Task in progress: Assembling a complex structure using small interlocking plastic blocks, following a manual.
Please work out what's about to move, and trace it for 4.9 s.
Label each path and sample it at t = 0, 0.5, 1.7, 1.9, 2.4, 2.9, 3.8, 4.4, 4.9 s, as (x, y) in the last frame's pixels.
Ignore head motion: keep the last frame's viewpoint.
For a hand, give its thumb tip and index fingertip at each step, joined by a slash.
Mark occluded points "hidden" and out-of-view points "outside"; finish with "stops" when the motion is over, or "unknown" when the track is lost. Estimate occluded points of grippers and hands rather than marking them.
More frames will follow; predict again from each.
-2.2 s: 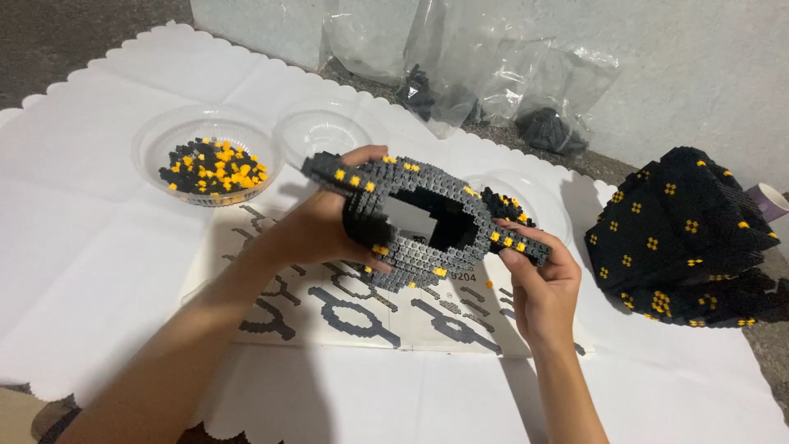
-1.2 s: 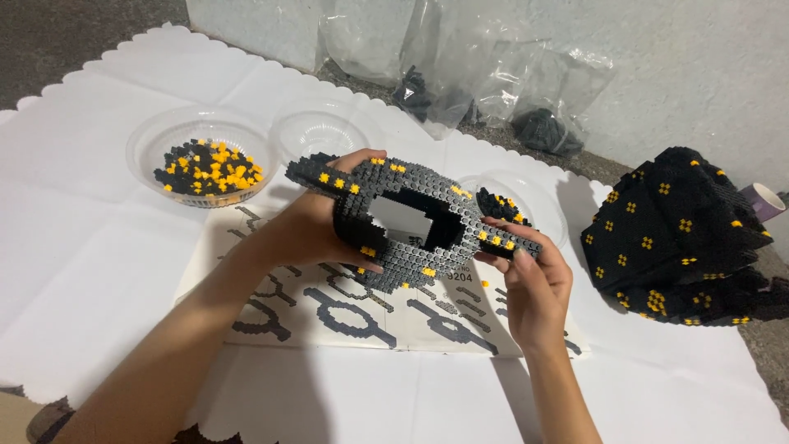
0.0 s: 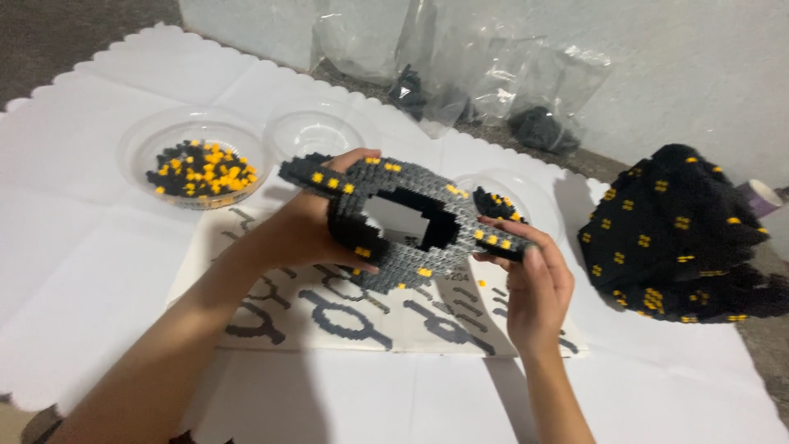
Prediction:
hollow black and yellow block model with two arms: (402, 222) (388, 233) (393, 235) (393, 235) (384, 239) (388, 234) stops
left hand: (377, 278)/(381, 153) (369, 291)/(376, 159) (179, 187)/(205, 189) (174, 188)/(203, 177) (328, 198)/(328, 199) (302, 211)/(318, 207) (308, 200)/(310, 209) (303, 160)/(327, 170) (311, 163)/(326, 172)
right hand: (534, 251)/(506, 223) (562, 201)/(551, 199) (560, 219)/(509, 219) (563, 220)/(516, 220) (528, 225)/(511, 225) (512, 268)/(513, 226) (517, 276)/(500, 241) (527, 278)/(508, 221) (522, 275)/(511, 222)

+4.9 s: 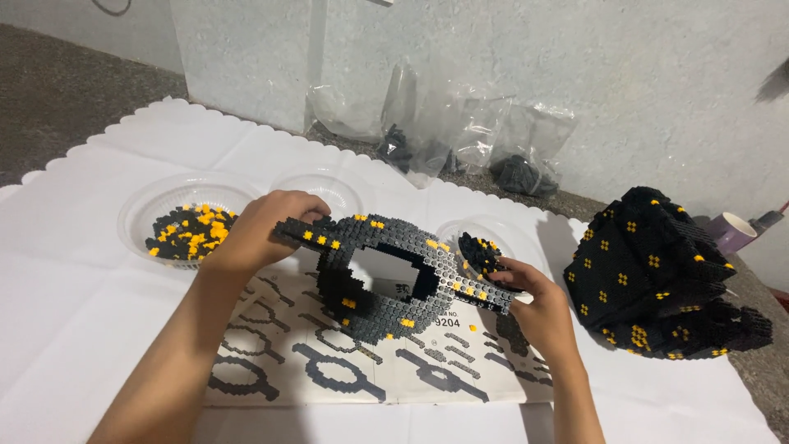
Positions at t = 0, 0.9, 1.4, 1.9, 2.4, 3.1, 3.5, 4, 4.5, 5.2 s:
small black block: hidden hidden hidden hidden hidden hidden hidden (501, 250) (510, 255) (532, 245)
left hand: (311, 213)/(326, 220) (316, 215)/(323, 221) (316, 214)/(322, 221) (319, 214)/(325, 219) (316, 208)/(323, 208) (310, 167)/(318, 153) (317, 184)/(326, 173) (315, 185)/(324, 173) (321, 186)/(330, 174) (323, 184)/(333, 175)
right hand: (515, 311)/(501, 260) (512, 302)/(506, 259) (513, 297)/(512, 257) (518, 282)/(522, 251) (538, 274)/(544, 243) (532, 268)/(532, 250) (485, 275)/(486, 256) (503, 259)/(501, 238) (514, 256)/(499, 236) (510, 252)/(519, 221)

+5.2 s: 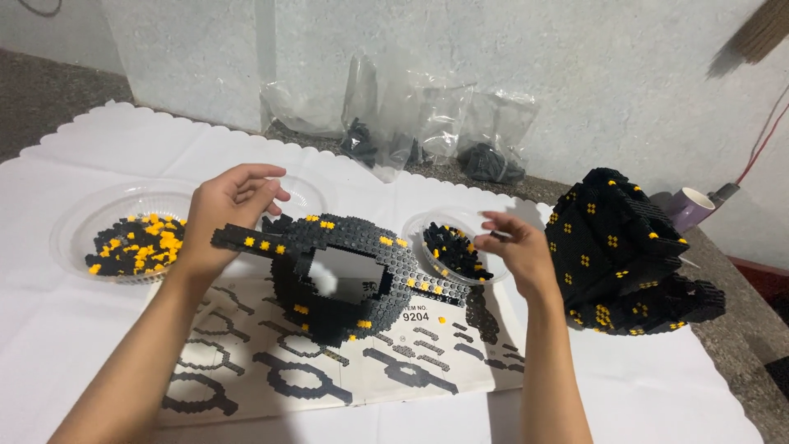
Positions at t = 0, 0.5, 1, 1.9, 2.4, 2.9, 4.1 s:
hollow black and yellow block model with two arms: (344, 277) (344, 277) (344, 277) (344, 277) (344, 277) (325, 263) (324, 259)
small black block: (499, 236) (516, 211) hidden hidden (475, 302) (480, 297) (460, 298)
left hand: (273, 186)/(285, 175) (250, 157)/(260, 143) (408, 317)/(404, 276) (376, 262)/(397, 241) (459, 312)/(460, 301) (439, 317)/(450, 284) (443, 318)/(447, 287)
right hand: (478, 244)/(486, 212) (483, 218)/(496, 178) (418, 281)/(426, 160) (492, 233)/(500, 216) (481, 325)/(484, 307) (491, 311)/(492, 296) (463, 332)/(465, 310)

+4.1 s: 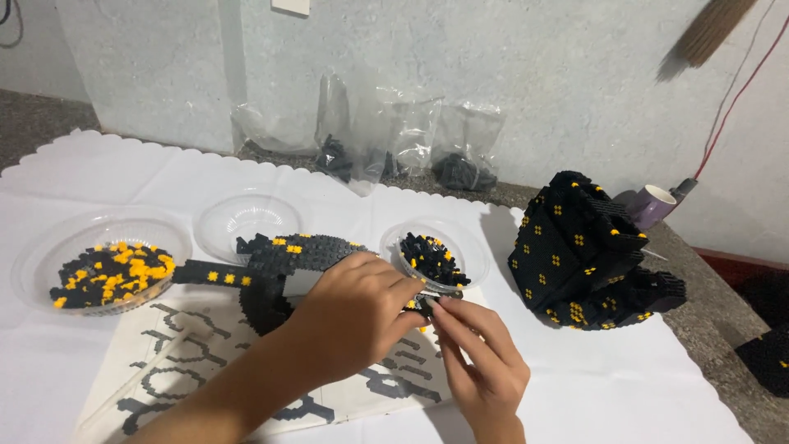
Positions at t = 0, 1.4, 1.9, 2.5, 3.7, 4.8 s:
left hand: (415, 320)/(416, 290) (421, 325)/(405, 314) (419, 328)/(401, 326) (421, 326)/(402, 321) stops
right hand: (436, 332)/(435, 310) (450, 332)/(458, 319) (454, 332)/(463, 329) (443, 331)/(444, 327) (450, 330)/(447, 323) (453, 328)/(450, 323)

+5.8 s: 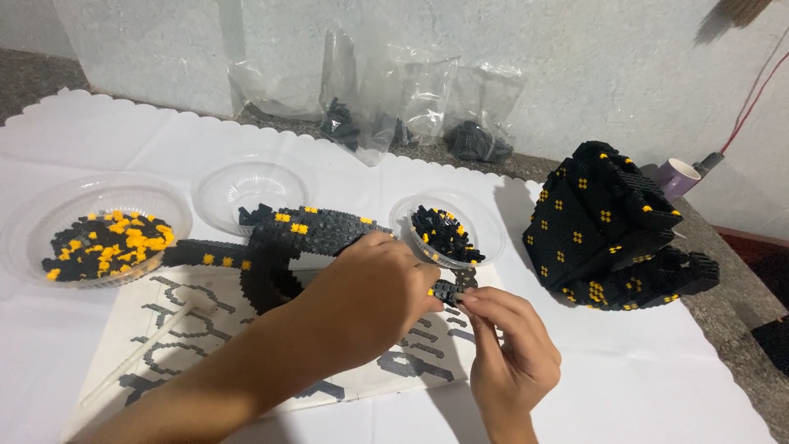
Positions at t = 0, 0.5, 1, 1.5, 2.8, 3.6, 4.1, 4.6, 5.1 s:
hollow black and yellow block model with two arms: (304, 250) (305, 250) (304, 248) (305, 252) (328, 274) (326, 276) (323, 270) (326, 272) (329, 266)
small white plastic mallet: (145, 344) (145, 344) (145, 344) (145, 344) (142, 330) (411, 327) (418, 328) (408, 303) (412, 314)
left hand: (439, 304)/(418, 299) (439, 305)/(419, 299) (462, 300)/(415, 306) (453, 293)/(421, 301) (98, 372)/(80, 351) (363, 396)/(362, 366) (359, 401)/(365, 368) (331, 363)/(349, 334) (344, 370)/(346, 353)
right hand: (469, 308)/(469, 303) (469, 310)/(468, 303) (467, 309)/(466, 304) (461, 311)/(469, 297) (446, 303)/(450, 268) (442, 307)/(448, 271) (440, 306)/(443, 273) (442, 304)/(442, 270) (446, 304)/(451, 266)

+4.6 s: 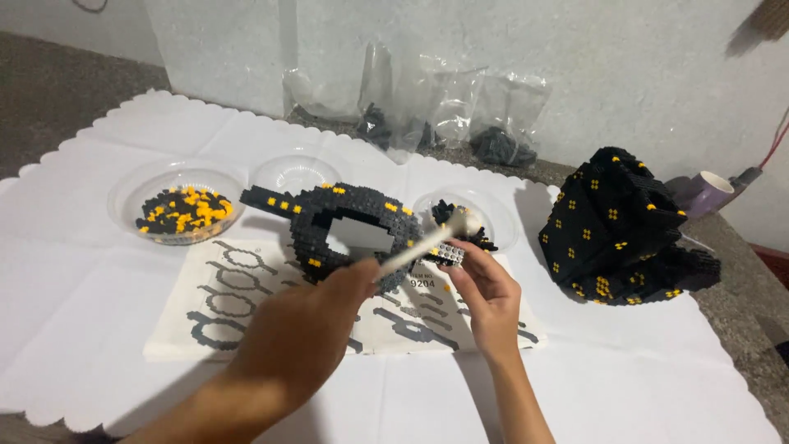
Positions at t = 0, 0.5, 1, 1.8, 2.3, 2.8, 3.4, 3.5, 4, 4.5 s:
small white plastic mallet: (417, 250) (420, 260) (420, 271) (433, 273) (429, 271) (405, 269) (141, 297) (135, 298) (126, 298) (126, 298)
left hand: (353, 300)/(369, 278) (363, 308)/(366, 295) (362, 311)/(364, 303) (369, 316)/(376, 297) (366, 318)/(370, 301) (348, 315)/(358, 298) (86, 325)/(88, 317) (81, 325)/(87, 312) (327, 319)/(317, 213) (346, 292)/(315, 176)

